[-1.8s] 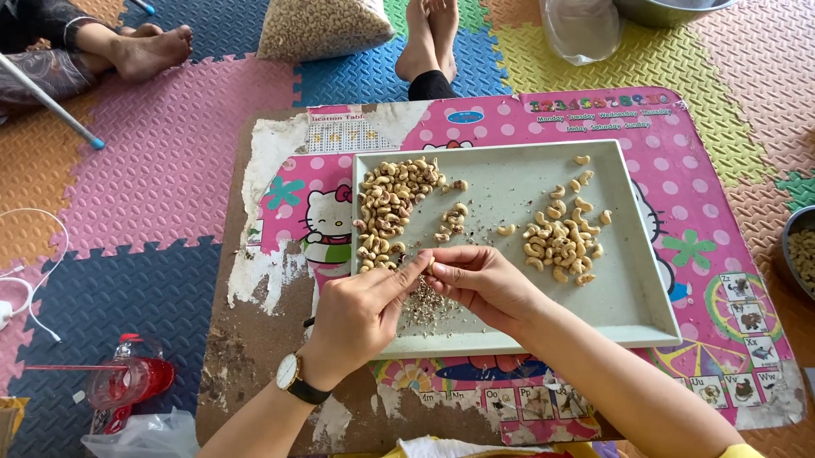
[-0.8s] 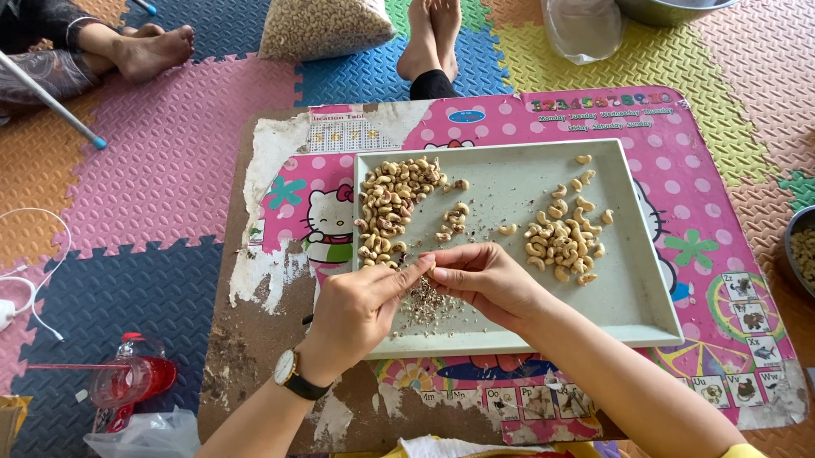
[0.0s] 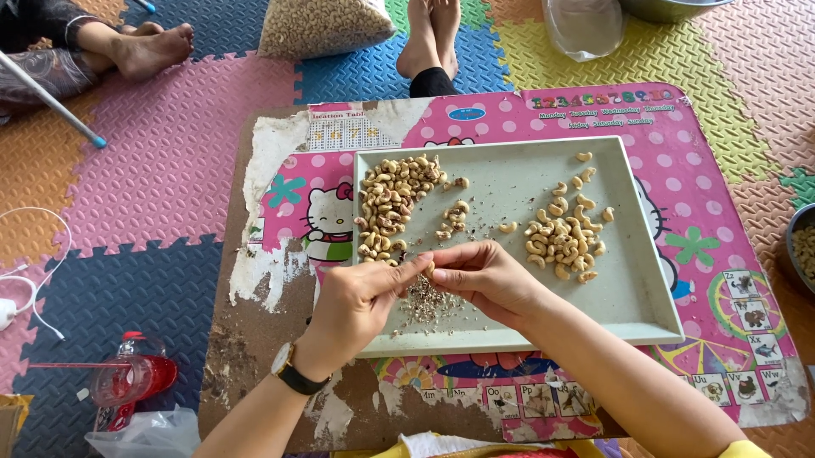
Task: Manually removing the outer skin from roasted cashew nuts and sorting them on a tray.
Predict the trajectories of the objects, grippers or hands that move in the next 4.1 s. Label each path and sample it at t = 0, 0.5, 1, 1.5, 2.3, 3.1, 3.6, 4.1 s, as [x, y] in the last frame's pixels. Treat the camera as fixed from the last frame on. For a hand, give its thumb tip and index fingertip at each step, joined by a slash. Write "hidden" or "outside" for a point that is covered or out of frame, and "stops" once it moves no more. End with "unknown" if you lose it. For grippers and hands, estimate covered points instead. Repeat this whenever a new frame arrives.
pale cashew nut: [429, 268] [433, 267] [559, 234] hidden hidden hidden hidden hidden
cashew nut with dark skin patches: [461, 182] [461, 182] [461, 182] [452, 182] [426, 259] [425, 262] [427, 255] [436, 254]
left hand: [409, 278]/[432, 258] [415, 282]/[437, 259] [410, 281]/[402, 280] [408, 266]/[411, 256] [411, 277]/[427, 238] [414, 275]/[429, 235] [406, 268]/[429, 228] [413, 264]/[440, 232]
right hand: [436, 278]/[428, 258] [436, 279]/[429, 254] [565, 241]/[559, 230] [454, 184]/[451, 179] [444, 256]/[427, 247] [440, 262]/[428, 249] [442, 258]/[431, 248] [451, 260]/[440, 249]

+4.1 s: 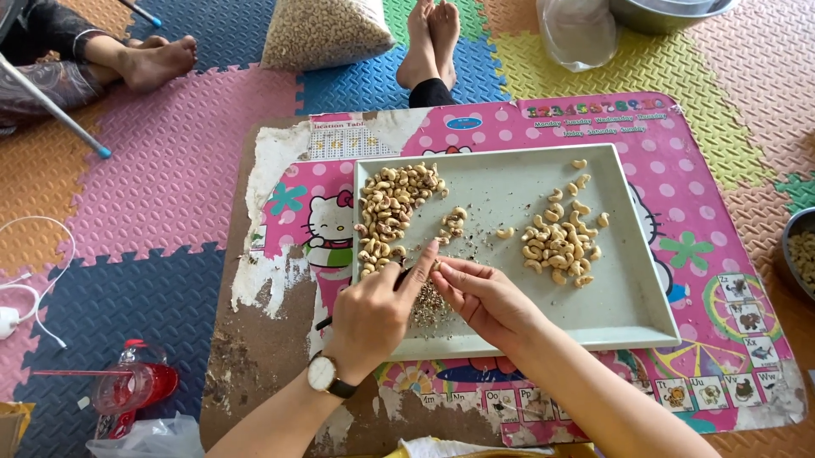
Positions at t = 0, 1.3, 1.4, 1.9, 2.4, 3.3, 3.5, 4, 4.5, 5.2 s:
cashew nut with dark skin patches: [434, 265] [433, 264] [433, 264] [435, 269] [431, 269] [438, 272] [440, 271] [437, 270] [436, 274] [463, 258]
left hand: [411, 274]/[438, 242] [418, 279]/[439, 245] [419, 280]/[440, 246] [411, 279]/[438, 249] [416, 279]/[435, 243] [408, 273]/[428, 240] [413, 280]/[429, 243] [415, 278]/[419, 230] [414, 283]/[435, 252] [415, 284]/[432, 248]
right hand: [449, 270]/[438, 259] [442, 272]/[437, 258] [443, 274]/[437, 258] [441, 274]/[436, 263] [444, 278]/[435, 260] [453, 275]/[435, 258] [453, 273]/[433, 257] [455, 270]/[436, 261] [452, 274]/[436, 266] [464, 266]/[461, 246]

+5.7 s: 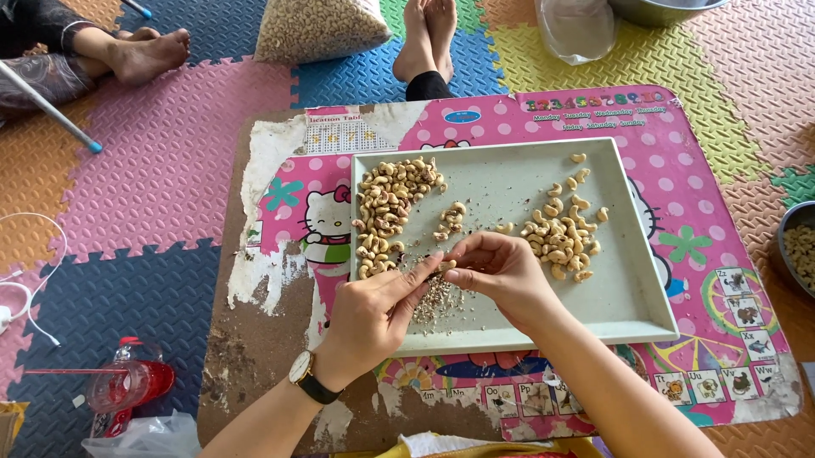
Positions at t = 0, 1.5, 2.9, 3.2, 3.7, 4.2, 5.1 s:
small black-handled knife: [397, 293] [398, 270] [383, 284] [385, 279] [383, 285] stops
cashew nut with skin flecks: [458, 207] [454, 207] [433, 260] stops
left hand: [426, 286]/[447, 257] [411, 269]/[415, 258] [406, 278]/[435, 244] [403, 278]/[432, 246] [411, 277]/[437, 244] [402, 275]/[433, 245] [410, 276]/[436, 246]
right hand: [447, 278]/[454, 258] [453, 205]/[445, 204] [440, 268]/[435, 245] [441, 267]/[433, 249] [437, 272]/[434, 246] [432, 276]/[432, 251] [432, 280]/[436, 253]

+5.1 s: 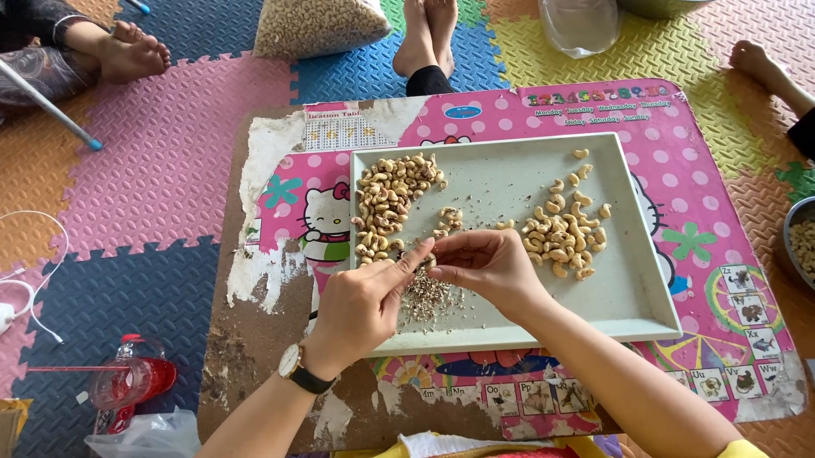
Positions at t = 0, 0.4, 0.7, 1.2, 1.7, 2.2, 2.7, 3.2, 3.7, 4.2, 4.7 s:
right hand: [432, 277]/[436, 250] [431, 275]/[430, 252] [441, 265]/[433, 244] [440, 266]/[435, 243] [441, 264]/[435, 242] [449, 260]/[435, 243] [448, 259]/[433, 237] [441, 261]/[435, 240] [440, 265]/[435, 243] stops

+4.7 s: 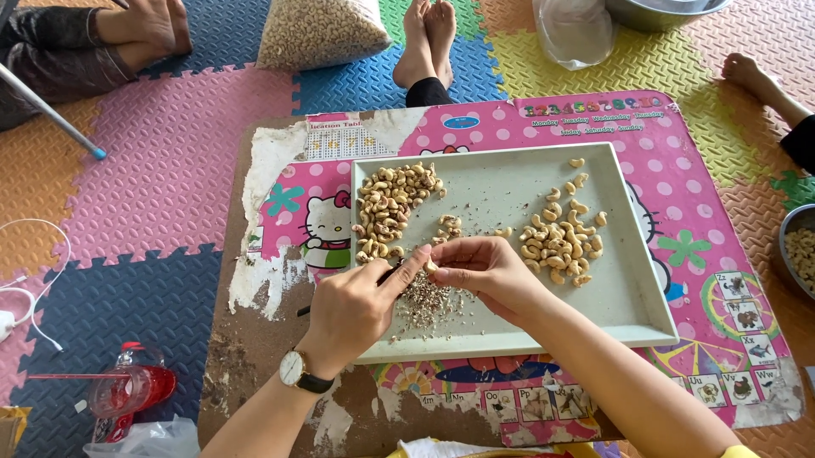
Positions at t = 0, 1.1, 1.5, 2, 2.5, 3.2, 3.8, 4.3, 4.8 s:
small black-handled knife: [383, 277] [397, 276] [394, 284] [410, 309] [406, 301] [397, 296] [387, 300] [388, 302] [381, 295]
cashew nut with skin flecks: [432, 266] [544, 247] [517, 267] [458, 289] hidden hidden hidden hidden hidden
left hand: [397, 274]/[423, 252] [409, 275]/[405, 259] [416, 289]/[429, 255] [425, 318]/[449, 277] [428, 309]/[445, 269] [414, 304]/[435, 265] [414, 300]/[425, 256] [414, 300]/[427, 257] [404, 293]/[417, 246]
right hand: [437, 275]/[431, 256] [549, 258]/[546, 237] [525, 283]/[522, 252] [465, 303]/[461, 274] [500, 265]/[497, 244] [494, 236]/[487, 228] [516, 238]/[508, 219] [450, 222]/[441, 218] [436, 230]/[425, 212]

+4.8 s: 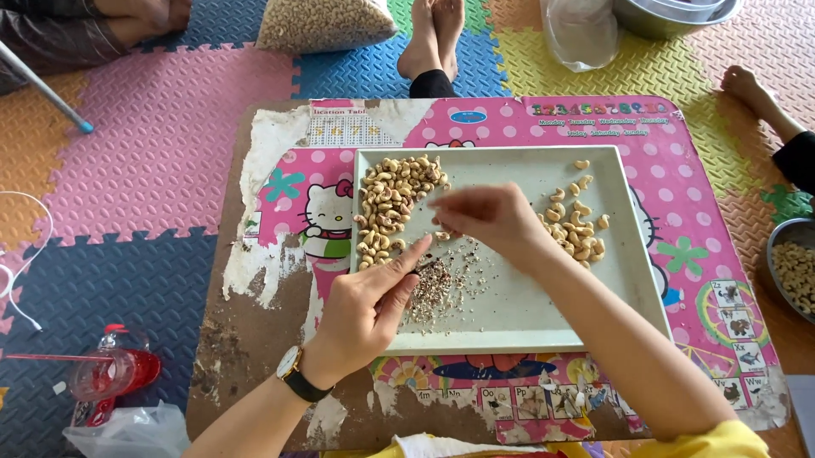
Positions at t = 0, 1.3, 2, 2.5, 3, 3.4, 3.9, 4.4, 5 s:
small black-handled knife: [390, 286] [391, 278] [391, 281] [392, 274] [390, 279] [393, 281] [397, 278] [395, 277] [395, 270]
cashew nut with brown skin: [439, 216] [436, 262] [434, 263] [435, 264] [436, 265] [435, 265] [436, 261] stops
left hand: [412, 285]/[428, 237] [417, 276]/[443, 244] [418, 276]/[440, 246] [410, 271]/[434, 251] [413, 275]/[441, 250] [415, 272]/[440, 248] [410, 279]/[441, 244] [408, 281]/[438, 240] [407, 272]/[429, 235]
right hand: [443, 222]/[433, 204] [436, 278]/[440, 246] [433, 278]/[437, 249] [435, 273]/[438, 252] [433, 282]/[441, 254] [434, 283]/[441, 257] [439, 281]/[440, 252] stops

